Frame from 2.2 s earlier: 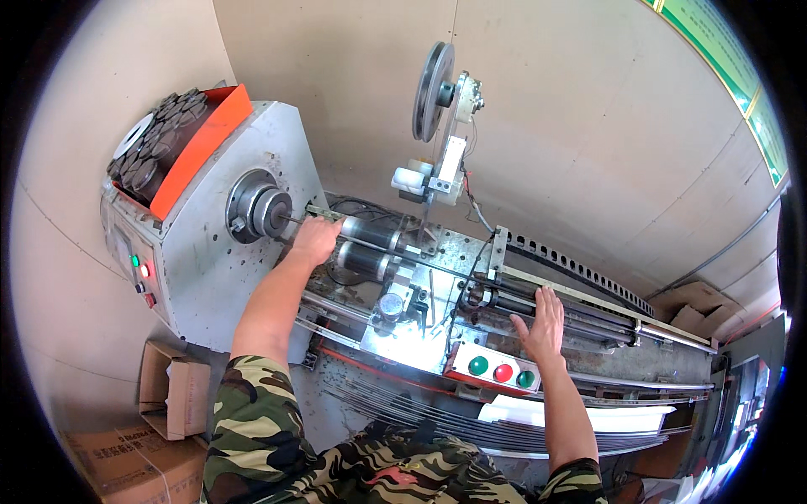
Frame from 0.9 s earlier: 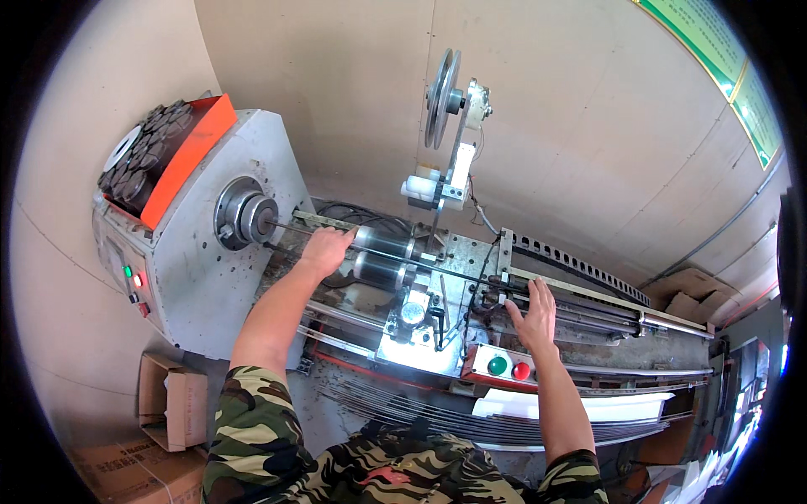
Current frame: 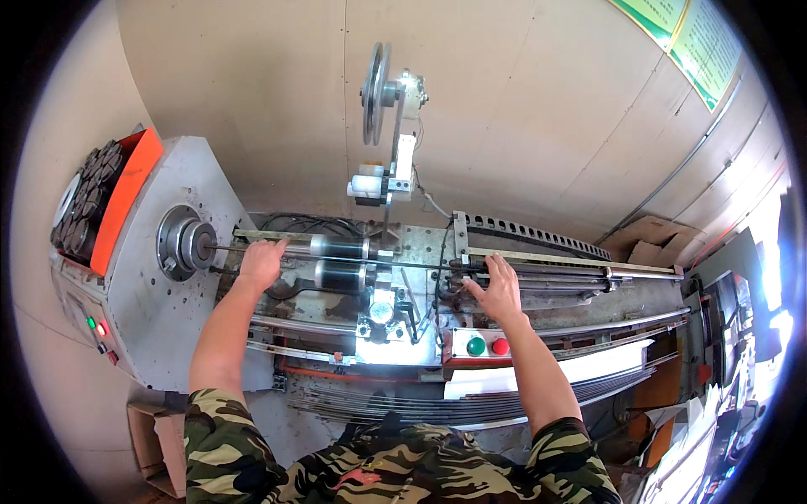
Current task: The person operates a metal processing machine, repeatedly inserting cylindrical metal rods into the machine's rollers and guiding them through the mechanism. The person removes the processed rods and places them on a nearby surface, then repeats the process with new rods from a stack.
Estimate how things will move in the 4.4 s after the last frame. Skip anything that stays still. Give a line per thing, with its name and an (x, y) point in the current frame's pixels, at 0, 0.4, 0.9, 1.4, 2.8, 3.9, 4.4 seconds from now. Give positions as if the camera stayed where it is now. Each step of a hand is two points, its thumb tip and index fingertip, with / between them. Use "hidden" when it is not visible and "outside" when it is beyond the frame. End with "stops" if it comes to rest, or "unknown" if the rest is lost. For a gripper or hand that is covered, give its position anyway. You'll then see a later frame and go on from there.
left hand: (273, 259)/(284, 241) (276, 256)/(287, 240) (279, 257)/(291, 241) (284, 258)/(296, 241) (291, 257)/(303, 244) (346, 261)/(349, 256) (367, 265)/(376, 252)
right hand: (468, 282)/(489, 258) (477, 283)/(498, 259) (486, 283)/(505, 259) (483, 279)/(502, 256) (476, 268)/(490, 251) (472, 269)/(477, 257) (480, 266)/(486, 256)

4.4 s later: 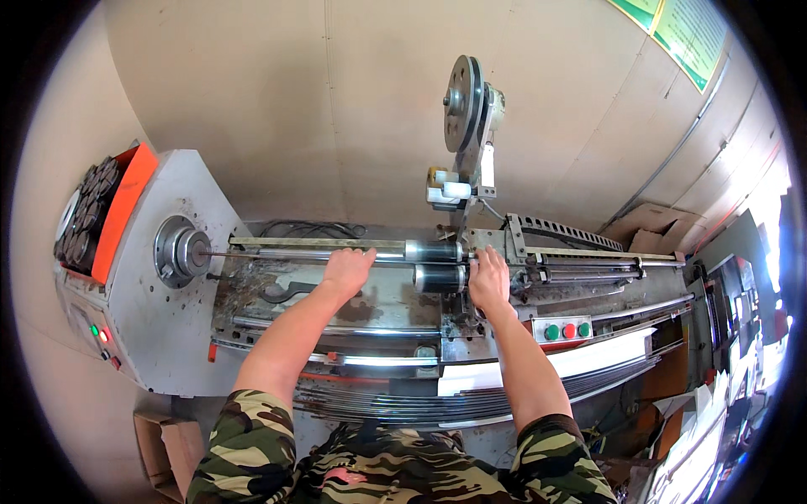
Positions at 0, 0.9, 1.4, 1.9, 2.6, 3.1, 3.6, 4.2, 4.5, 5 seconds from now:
thin dark metal rod: (391, 262) (462, 263) (465, 258) (435, 262) (392, 261) (392, 264) (412, 263) (421, 262) (418, 263) (405, 264)
left hand: (360, 267)/(368, 254) (399, 267)/(406, 254) (405, 262)/(411, 256) (397, 265)/(402, 255) (392, 267)/(393, 262) (395, 269)/(396, 264) (394, 267)/(398, 263) stops
right hand: (473, 262)/(479, 251) (491, 262)/(494, 250) (496, 258)/(499, 245) (483, 263)/(486, 249) (474, 264)/(477, 251) (474, 265)/(478, 253) (477, 265)/(481, 251) stops

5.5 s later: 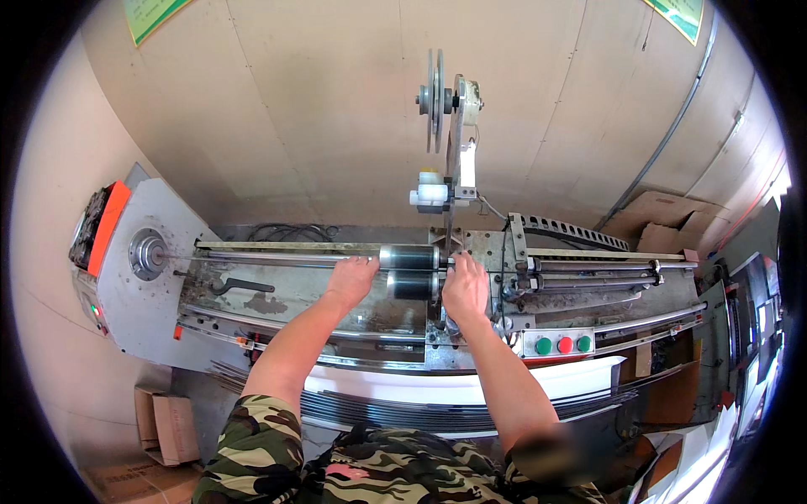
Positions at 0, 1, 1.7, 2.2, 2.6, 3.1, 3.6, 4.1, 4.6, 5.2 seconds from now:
thin dark metal rod: (358, 268) (348, 268) (351, 269) (348, 268) (350, 269) (349, 269) (343, 270) (350, 272) (335, 269) (302, 267)
left hand: (368, 273)/(369, 268) (366, 272)/(368, 267) (368, 272)/(370, 267) (366, 274)/(369, 269) (367, 277)/(370, 272) (368, 274)/(371, 268) (371, 275)/(373, 270) (383, 275)/(388, 269) (386, 277)/(395, 268) (316, 276)/(323, 269)
right hand: (452, 272)/(455, 257) (448, 271)/(452, 257) (452, 269)/(457, 254) (451, 273)/(455, 258) (450, 276)/(455, 258) (451, 271)/(456, 255) (451, 271)/(456, 257) (466, 272)/(471, 258) (484, 272)/(490, 260) (381, 284)/(387, 267)

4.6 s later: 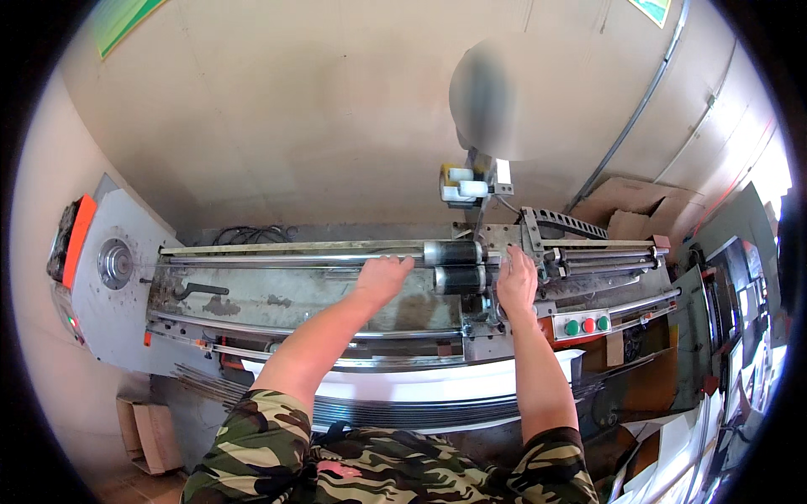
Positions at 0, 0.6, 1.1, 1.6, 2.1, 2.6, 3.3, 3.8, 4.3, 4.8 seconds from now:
thin dark metal rod: (340, 267) (301, 267) (275, 264) (289, 266) (367, 353) (398, 400) hidden hidden hidden hidden
left hand: (397, 273)/(405, 262) (316, 276)/(323, 268) (206, 268)/(217, 260) (177, 262)/(185, 254) (254, 357)/(256, 349) (327, 390)/(326, 385) (543, 366)/(541, 362) (529, 375)/(519, 378) (426, 415)/(422, 410) (377, 409)/(374, 404)
right hand: (504, 261)/(509, 248) (395, 281)/(401, 262) (349, 278)/(358, 262) (293, 277)/(301, 262) (393, 365)/(394, 361) (421, 411)/(428, 403) (649, 272)/(662, 275) (647, 266)/(658, 251) (647, 307)/(648, 303) (463, 412)/(458, 400)

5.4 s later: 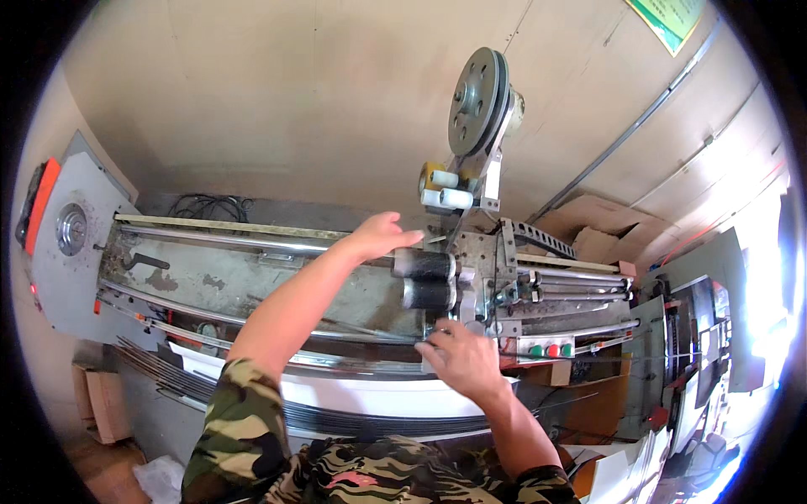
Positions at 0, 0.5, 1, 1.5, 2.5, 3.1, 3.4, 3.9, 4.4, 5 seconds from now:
thin dark metal rod: (473, 350) (497, 326) (510, 329) (548, 319) (560, 283) (565, 281) (576, 289) (552, 297) (547, 301) (426, 270)
left hand: (415, 245)/(396, 226) (433, 251)/(436, 261) (441, 288)/(444, 261) (458, 272)/(449, 277) (461, 280)/(462, 269) (454, 276)/(454, 265) (455, 276)/(447, 268) (449, 297)/(448, 270) (448, 299)/(448, 293) (305, 266)/(303, 251)
right hand: (419, 348)/(430, 346) (432, 332)/(438, 326) (440, 347)/(452, 346) (511, 321)/(514, 321) (503, 286)/(501, 281) (560, 353)/(578, 338) (546, 294)/(556, 275) (507, 295)/(510, 288) (509, 313)/(521, 296) (430, 390)/(433, 372)

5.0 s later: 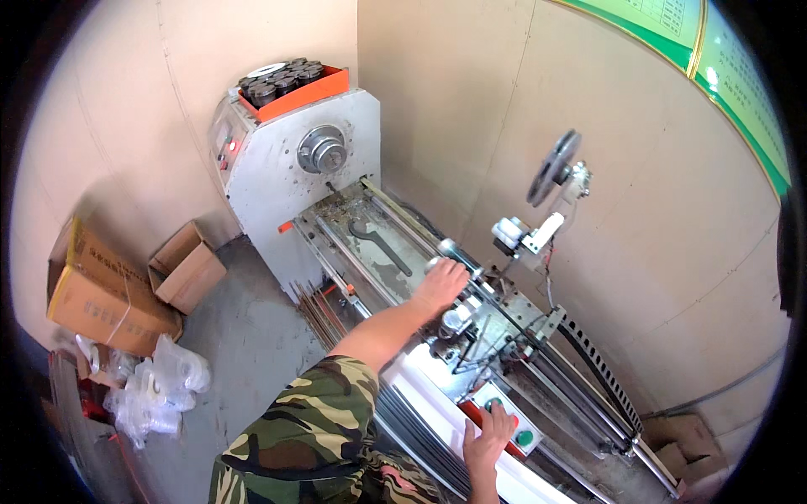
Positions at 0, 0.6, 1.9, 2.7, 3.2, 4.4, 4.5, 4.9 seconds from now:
thin dark metal rod: (530, 340) (465, 277) (445, 271) (444, 270) (446, 271) (440, 262) stops
left hand: (457, 285)/(462, 276) (384, 223)/(392, 214) (353, 212)/(365, 192) (353, 199)/(363, 194) (356, 194)/(364, 193) (358, 197)/(376, 191) stops
right hand: (469, 424)/(483, 411) (388, 373)/(395, 338) (483, 345)/(520, 322) (481, 342)/(516, 319) (471, 325)/(506, 312) (451, 287)/(484, 284) stops

